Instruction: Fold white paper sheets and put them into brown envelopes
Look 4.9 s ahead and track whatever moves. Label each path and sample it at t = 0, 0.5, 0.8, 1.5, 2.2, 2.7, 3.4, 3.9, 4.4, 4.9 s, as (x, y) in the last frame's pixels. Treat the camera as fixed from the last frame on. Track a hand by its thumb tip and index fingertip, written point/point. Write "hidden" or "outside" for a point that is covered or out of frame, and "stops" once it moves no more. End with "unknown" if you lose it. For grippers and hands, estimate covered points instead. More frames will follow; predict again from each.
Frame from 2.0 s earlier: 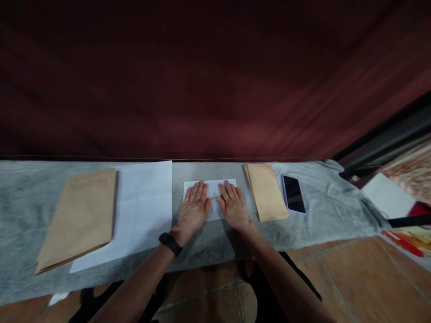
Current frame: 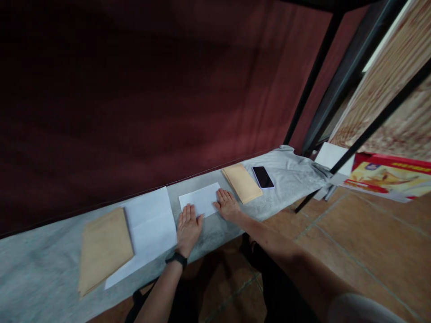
folded white paper sheet: (201, 203) (202, 203) (201, 203) (198, 192) (188, 195) (203, 200) (207, 208) stops
left hand: (201, 216)/(193, 206) (199, 217)/(190, 209) (209, 217)/(203, 206) (207, 210)/(204, 194) (188, 203)/(184, 201) (185, 206)/(180, 202) (191, 217)/(190, 206) (200, 211)/(199, 200) (204, 209)/(200, 200) (201, 209)/(194, 200)
right hand: (215, 203)/(217, 193) (219, 204)/(222, 193) (222, 199)/(224, 192) (211, 188)/(212, 192) (212, 188)/(208, 192) (221, 194)/(219, 195) (214, 202)/(212, 194) (208, 205)/(207, 197) (212, 201)/(212, 192) (214, 199)/(215, 191)

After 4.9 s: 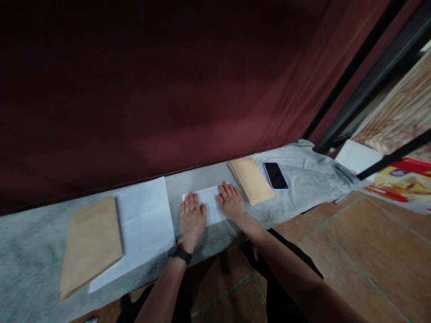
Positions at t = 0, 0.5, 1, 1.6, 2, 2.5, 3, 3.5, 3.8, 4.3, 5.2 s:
left hand: (203, 207)/(195, 196) (203, 207)/(196, 195) (203, 207)/(196, 195) (202, 208)/(194, 195) (214, 215)/(207, 201) (203, 216)/(195, 203) (211, 231)/(212, 211) (204, 228)/(196, 212) (200, 226)/(193, 210) (211, 214)/(210, 199) (214, 213)/(207, 200)
right hand: (218, 197)/(220, 187) (219, 195)/(220, 186) (215, 200)/(215, 189) (217, 198)/(220, 186) (218, 198)/(221, 186) (222, 197)/(226, 185) (208, 224)/(206, 209) (221, 216)/(222, 199) (222, 211)/(224, 197) (208, 206)/(207, 196) (221, 199)/(224, 188)

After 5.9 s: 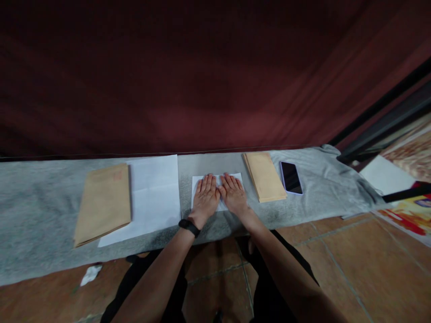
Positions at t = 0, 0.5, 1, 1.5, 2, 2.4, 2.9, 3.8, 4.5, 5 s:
left hand: (215, 192)/(214, 178) (207, 190)/(203, 178) (208, 194)/(203, 180) (216, 206)/(216, 189) (206, 202)/(202, 188) (223, 216)/(225, 201) (210, 213)/(222, 204) (203, 195)/(193, 179) (201, 204)/(199, 190) (207, 227)/(217, 212)
right hand: (221, 188)/(221, 178) (229, 189)/(233, 177) (230, 190)/(235, 178) (219, 202)/(220, 188) (228, 199)/(232, 185) (232, 184)/(231, 174) (227, 180)/(226, 175) (229, 182)/(231, 185) (240, 212)/(219, 200) (235, 218)/(221, 208)

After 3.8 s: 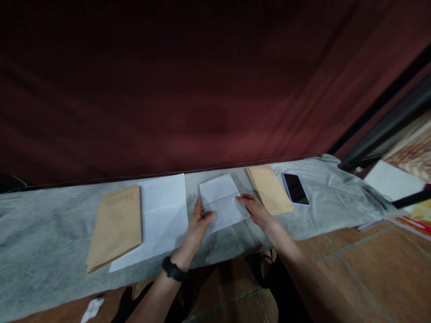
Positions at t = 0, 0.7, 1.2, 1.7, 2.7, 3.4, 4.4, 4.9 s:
folded white paper sheet: (222, 200) (221, 212) (223, 214) (223, 212) (224, 206) (223, 212) (222, 208) (222, 208)
left hand: (212, 212)/(201, 196) (210, 221)/(207, 207) (217, 245)/(226, 229) (212, 236)/(219, 232) (209, 209)/(208, 215) (213, 229)/(213, 230) (206, 210)/(204, 212) (206, 208)/(204, 209)
right hand: (236, 197)/(238, 200) (249, 227)/(227, 215) (245, 234)/(230, 224) (240, 235)/(232, 230) (239, 204)/(238, 209) (241, 221)/(242, 227) (236, 205)/(237, 197) (223, 212)/(220, 199)

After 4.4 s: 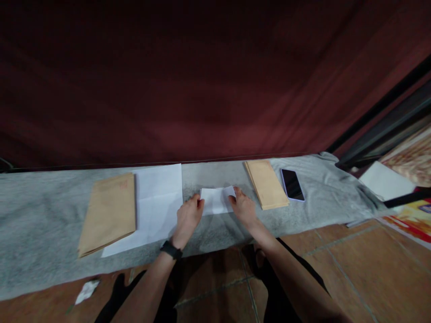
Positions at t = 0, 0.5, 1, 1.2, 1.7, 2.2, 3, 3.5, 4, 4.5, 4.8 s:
left hand: (201, 201)/(200, 203) (201, 199)/(199, 200) (202, 200)/(199, 199) (201, 200)/(197, 199) (224, 208)/(217, 194) (215, 207)/(207, 193) (215, 208)/(206, 194) (210, 207)/(205, 193) (210, 205)/(206, 192) (226, 218)/(227, 202) (219, 216)/(222, 199)
right hand: (232, 197)/(233, 190) (219, 203)/(216, 191) (216, 207)/(217, 194) (216, 207)/(217, 193) (221, 208)/(218, 194) (227, 204)/(228, 191) (224, 211)/(222, 196) (225, 214)/(226, 198) (231, 209)/(232, 195) (231, 203)/(230, 193) (215, 204)/(214, 194)

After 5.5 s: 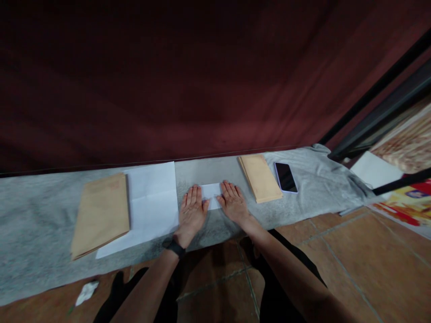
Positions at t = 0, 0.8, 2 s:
left hand: (207, 201)/(199, 188) (211, 203)/(199, 189) (217, 211)/(216, 197)
right hand: (219, 198)/(222, 185) (227, 200)/(230, 185) (224, 206)/(227, 191)

